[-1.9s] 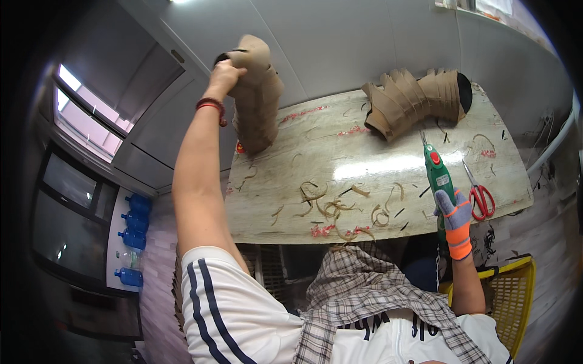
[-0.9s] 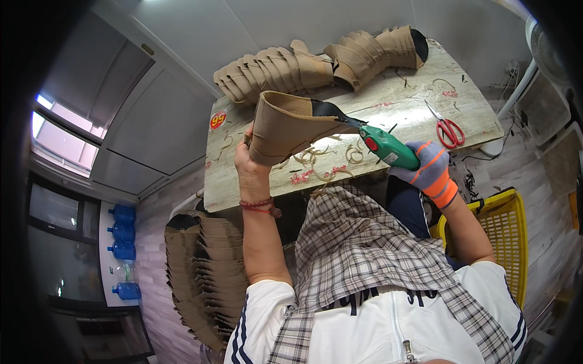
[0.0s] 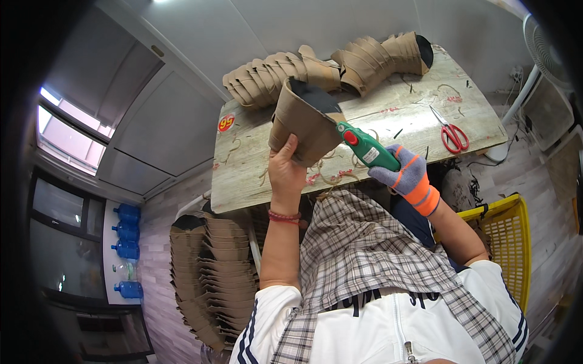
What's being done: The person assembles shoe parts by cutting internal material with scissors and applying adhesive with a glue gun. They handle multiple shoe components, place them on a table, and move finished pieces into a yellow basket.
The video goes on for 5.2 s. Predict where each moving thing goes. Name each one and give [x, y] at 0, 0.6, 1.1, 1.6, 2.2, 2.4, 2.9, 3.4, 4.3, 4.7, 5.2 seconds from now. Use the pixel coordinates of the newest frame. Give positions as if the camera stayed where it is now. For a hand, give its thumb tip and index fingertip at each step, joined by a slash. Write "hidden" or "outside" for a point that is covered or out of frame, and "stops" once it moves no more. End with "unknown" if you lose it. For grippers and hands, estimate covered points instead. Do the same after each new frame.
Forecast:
green electric scissors: [367, 148] [364, 130] [374, 115] [418, 118] [448, 114] [451, 119] [458, 116] [466, 127] [505, 130] [495, 131] [460, 135]
tan shoe upper: [305, 123] [308, 113] [314, 121] [248, 142] [382, 150] [366, 166] [250, 137] [248, 142] stops
left hand: [290, 137]/[290, 120] [324, 154]/[323, 149] [311, 174]/[310, 161] [245, 155]/[246, 156] [350, 160]/[352, 160] [329, 162]/[328, 165] [273, 145]/[275, 133] [381, 224]/[376, 222] [449, 195]/[461, 192] [435, 203]/[454, 187] [313, 213]/[313, 219]
right hand: [369, 175]/[381, 156] [367, 151]/[375, 150] [378, 131]/[383, 142] [420, 131]/[421, 138] [449, 128]/[447, 138] [451, 133]/[450, 144] [459, 137]/[456, 142] [465, 151]/[464, 147] [503, 145]/[497, 150] [496, 146]/[491, 151] [461, 147]/[459, 153]

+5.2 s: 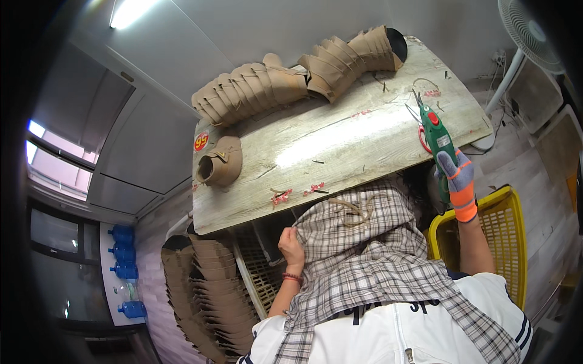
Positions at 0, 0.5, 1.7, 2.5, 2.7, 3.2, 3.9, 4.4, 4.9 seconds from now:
green electric scissors: [438, 138] [442, 143] [375, 158] [369, 156] [370, 148] [380, 159] [363, 180] [353, 175] [368, 159]
tan shoe upper: hidden hidden [304, 145] [305, 146] [307, 145] [276, 173] [283, 177] [281, 168] [229, 156]
tan shoe upper: hidden hidden [320, 117] [320, 111] [316, 98] [295, 147] [300, 150] [297, 136] [253, 124]
left hand: [292, 228]/[292, 233] [294, 151]/[301, 153] [296, 157]/[293, 140] [327, 188]/[322, 181] [332, 193]/[326, 183] [236, 171]/[244, 162] [246, 172]/[253, 166] [252, 170]/[267, 157] [247, 196]/[235, 187]
right hand: [439, 152]/[439, 157] [442, 157]/[442, 164] [375, 180]/[390, 171] [370, 177]/[381, 179] [373, 168]/[381, 177] [382, 181]/[397, 170] [368, 203]/[382, 180] [355, 202]/[371, 184] [370, 181]/[377, 172]

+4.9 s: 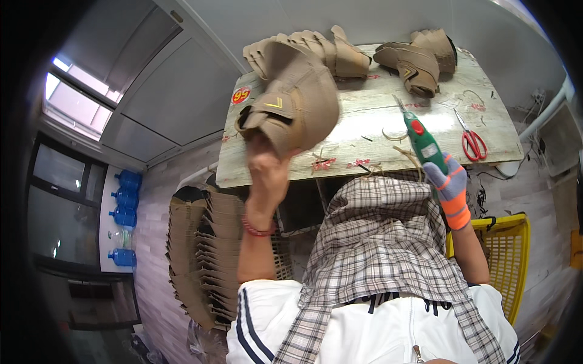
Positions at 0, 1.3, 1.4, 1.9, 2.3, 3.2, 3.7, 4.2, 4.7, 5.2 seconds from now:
green electric scissors: [424, 144] [409, 147] [410, 147] [420, 135] [437, 129] [408, 163] [402, 159] [441, 143] [445, 141] [465, 139]
tan shoe upper: [290, 105] [356, 107] [357, 106] [364, 109] [351, 118] [328, 127] [342, 118] [200, 94] [247, 98] [248, 105]
tan shoe upper: [319, 82] [271, 112] stops
left hand: [298, 150]/[288, 139] [354, 134]/[352, 123] [356, 135]/[354, 126] [372, 158]/[371, 150] [342, 145]/[347, 133] [294, 117]/[297, 115] [311, 109]/[324, 100] [232, 132]/[222, 126] [265, 135]/[249, 120] [308, 112]/[306, 108]
right hand: [423, 164]/[428, 159] [411, 170]/[417, 165] [411, 169]/[417, 165] [421, 153]/[423, 164] [436, 148]/[438, 152] [410, 186]/[426, 167] [400, 186]/[413, 167] [439, 162]/[440, 158] [445, 159]/[444, 158] [464, 154]/[462, 149]

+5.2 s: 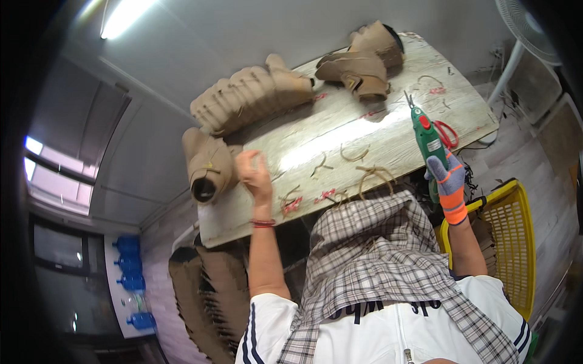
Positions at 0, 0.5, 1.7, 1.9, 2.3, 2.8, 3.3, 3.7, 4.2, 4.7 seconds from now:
green electric scissors: [429, 139] [443, 144] [382, 186] [381, 186] [374, 190] [374, 174] [383, 169] [377, 171] [373, 173] [400, 147]
tan shoe upper: [358, 74] [355, 71] [284, 184] [286, 182] [293, 184] [285, 167] [275, 166] [254, 159] [299, 143] [331, 128]
tan shoe upper: hidden [355, 54] [288, 168] [291, 167] [307, 172] [312, 159] [300, 170] stops
left hand: [264, 158]/[261, 154] [386, 82]/[379, 85] [244, 182]/[252, 173] [248, 179]/[256, 171] [257, 181]/[267, 168] [292, 198]/[292, 185] [287, 186]/[280, 178] [269, 184]/[264, 174] [300, 172]/[293, 157] [341, 185]/[340, 177]
right hand: [431, 157]/[429, 149] [441, 161]/[442, 164] [388, 210]/[402, 187] [388, 210]/[402, 187] [380, 214]/[394, 190] [377, 199]/[388, 183] [383, 191]/[395, 181] [378, 194]/[392, 183] [375, 200]/[384, 186] [403, 170]/[404, 174]

